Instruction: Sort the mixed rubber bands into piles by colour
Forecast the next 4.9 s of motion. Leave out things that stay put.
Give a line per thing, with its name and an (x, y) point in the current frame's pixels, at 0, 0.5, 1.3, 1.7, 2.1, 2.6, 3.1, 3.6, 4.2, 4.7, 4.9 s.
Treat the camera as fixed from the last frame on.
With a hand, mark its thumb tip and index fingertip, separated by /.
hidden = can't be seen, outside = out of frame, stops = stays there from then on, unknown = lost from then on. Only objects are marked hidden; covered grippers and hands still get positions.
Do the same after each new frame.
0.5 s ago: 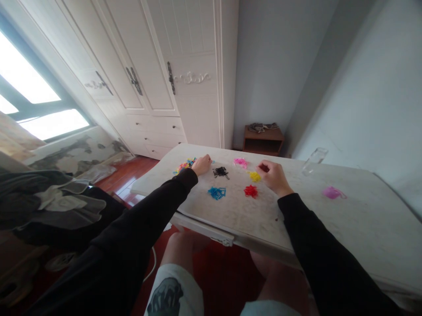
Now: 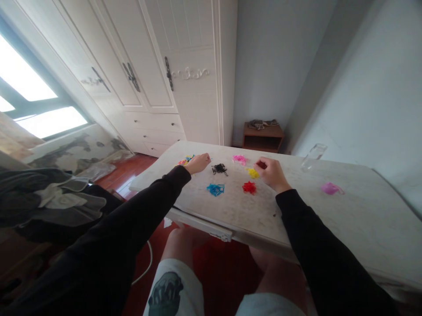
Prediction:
yellow rubber band: hidden hidden hidden hidden hidden (237, 166) (238, 165) (250, 164) (253, 168) hidden hidden
left hand: (210, 163)/(208, 161) (214, 182)/(212, 182) (232, 154)/(238, 154) (234, 156)/(239, 153) (236, 162)/(243, 159) (236, 165)/(241, 163) (237, 162)/(235, 163) (237, 157)/(233, 159) (235, 154)/(237, 156) (235, 150)/(235, 149) (236, 150)/(236, 153)
right hand: (254, 165)/(257, 170) (254, 167)/(256, 171) (252, 168)/(254, 173) (251, 165)/(252, 169) (240, 161)/(238, 158) (238, 166)/(239, 168) (236, 164)/(243, 169) (251, 162)/(254, 163) (256, 167)/(255, 169) stops

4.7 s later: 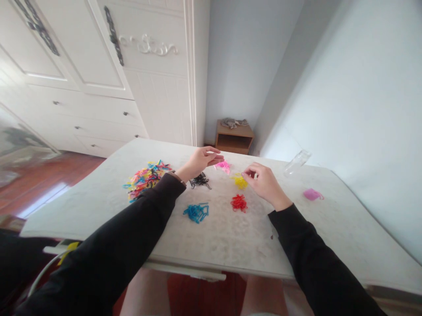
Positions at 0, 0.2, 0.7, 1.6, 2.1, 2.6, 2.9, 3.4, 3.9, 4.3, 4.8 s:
red rubber band: hidden hidden hidden hidden hidden hidden hidden hidden (231, 177) (240, 196) hidden
left hand: (220, 155)/(220, 154) (221, 156)/(221, 159) (216, 164)/(219, 156) (213, 159)/(217, 152) (214, 164)/(218, 153) (218, 162)/(222, 154) (220, 167)/(226, 151) (225, 164)/(226, 153) (237, 182)/(243, 161) (220, 165)/(223, 157) (216, 165)/(222, 161)
right hand: (244, 174)/(245, 180) (244, 174)/(245, 179) (244, 173)/(244, 178) (233, 171)/(232, 180) (232, 172)/(230, 178) (233, 170)/(232, 177) (233, 171)/(233, 178) (231, 169)/(230, 169) (227, 175)/(225, 179) (240, 197)/(242, 200) (235, 180)/(230, 178)

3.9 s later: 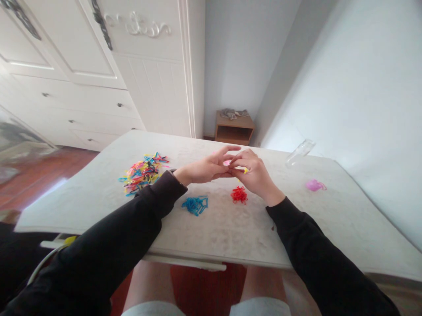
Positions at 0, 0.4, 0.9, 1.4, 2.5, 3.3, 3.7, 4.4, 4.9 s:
red rubber band: (231, 169) (240, 188) hidden hidden hidden hidden hidden hidden hidden
left hand: (237, 173)/(244, 151) (220, 156)/(223, 148) (215, 156)/(221, 153) (213, 156)/(219, 154) (214, 156)/(219, 156) (138, 165)/(136, 161) (133, 170)/(125, 164) (141, 154)/(143, 152) (245, 163)/(236, 160)
right hand: (226, 167)/(225, 171) (241, 189)/(243, 192) (235, 172)/(230, 170) (231, 173)/(230, 174) (229, 169)/(226, 166) (236, 168)/(233, 169) (239, 169)/(234, 170) (238, 170)/(234, 171) (238, 166)/(235, 163)

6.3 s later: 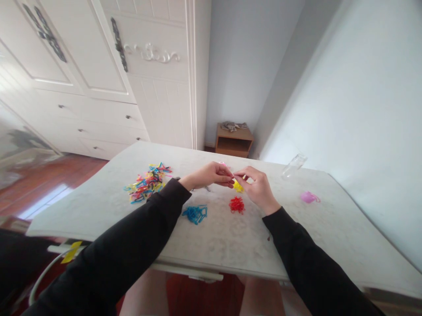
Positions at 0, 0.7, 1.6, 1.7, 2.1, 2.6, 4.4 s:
pink rubber band: (233, 176) (215, 163) hidden hidden hidden hidden hidden
red rubber band: hidden hidden (232, 179) (234, 177) (238, 196) (238, 198) hidden
left hand: (235, 181)/(234, 180) (215, 162)/(218, 163) (234, 185)/(238, 176) (233, 183)/(236, 173) (222, 170)/(222, 167) (222, 168)/(221, 166) (169, 164)/(169, 167)
right hand: (235, 177)/(233, 178) (236, 176)/(234, 179) (233, 178)/(232, 180) (236, 176)/(234, 178) (242, 196)/(237, 200) (245, 200)/(239, 203) (237, 199)/(237, 201)

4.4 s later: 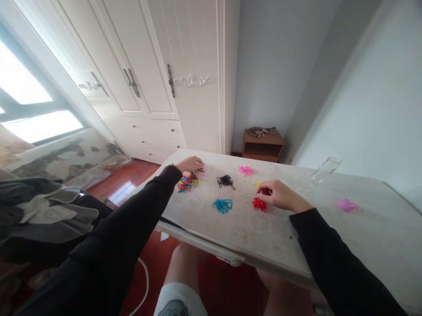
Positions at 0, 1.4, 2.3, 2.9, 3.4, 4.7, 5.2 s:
small bunch of mixed rubber bands: (200, 167) (181, 163) (231, 164) (236, 167) (237, 166) (238, 169) (239, 170)
left hand: (203, 165)/(203, 167) (184, 156)/(176, 158) (232, 153)/(228, 159) (241, 173)/(239, 161) (240, 173)/(240, 159) (237, 178)/(238, 165) (238, 179)/(239, 165)
right hand: (259, 196)/(260, 199) (259, 196)/(260, 198) (246, 176)/(248, 177) (244, 176)/(243, 179) (246, 173)/(245, 178) (248, 173)/(247, 174) (251, 173)/(253, 176)

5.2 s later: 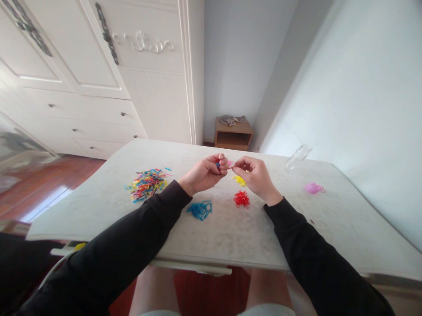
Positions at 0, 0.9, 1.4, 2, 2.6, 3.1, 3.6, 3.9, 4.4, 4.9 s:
small bunch of mixed rubber bands: (218, 165) (218, 172) (218, 177) (217, 178) hidden hidden hidden hidden hidden (209, 174)
blue rubber band: hidden (228, 165) (233, 169) (234, 169) (222, 187) (207, 201) (206, 203) hidden hidden hidden
red rubber band: hidden hidden hidden hidden hidden hidden hidden hidden (226, 188) (239, 195)
left hand: (218, 177)/(219, 160) (226, 166)/(227, 163) (230, 172)/(233, 171) (229, 170)/(233, 171) (226, 187)/(224, 185) (207, 204)/(208, 201) (205, 205)/(207, 200) (219, 198)/(218, 195) (228, 191)/(226, 190) (225, 162)/(226, 177)
right hand: (232, 167)/(235, 171) (247, 190)/(245, 191) (236, 172)/(235, 173) (239, 171)/(238, 173) (234, 174)/(235, 174) (233, 175)/(234, 179) (233, 175)/(236, 182) (226, 187)/(228, 187) (230, 188)/(227, 191) (245, 195)/(241, 196)

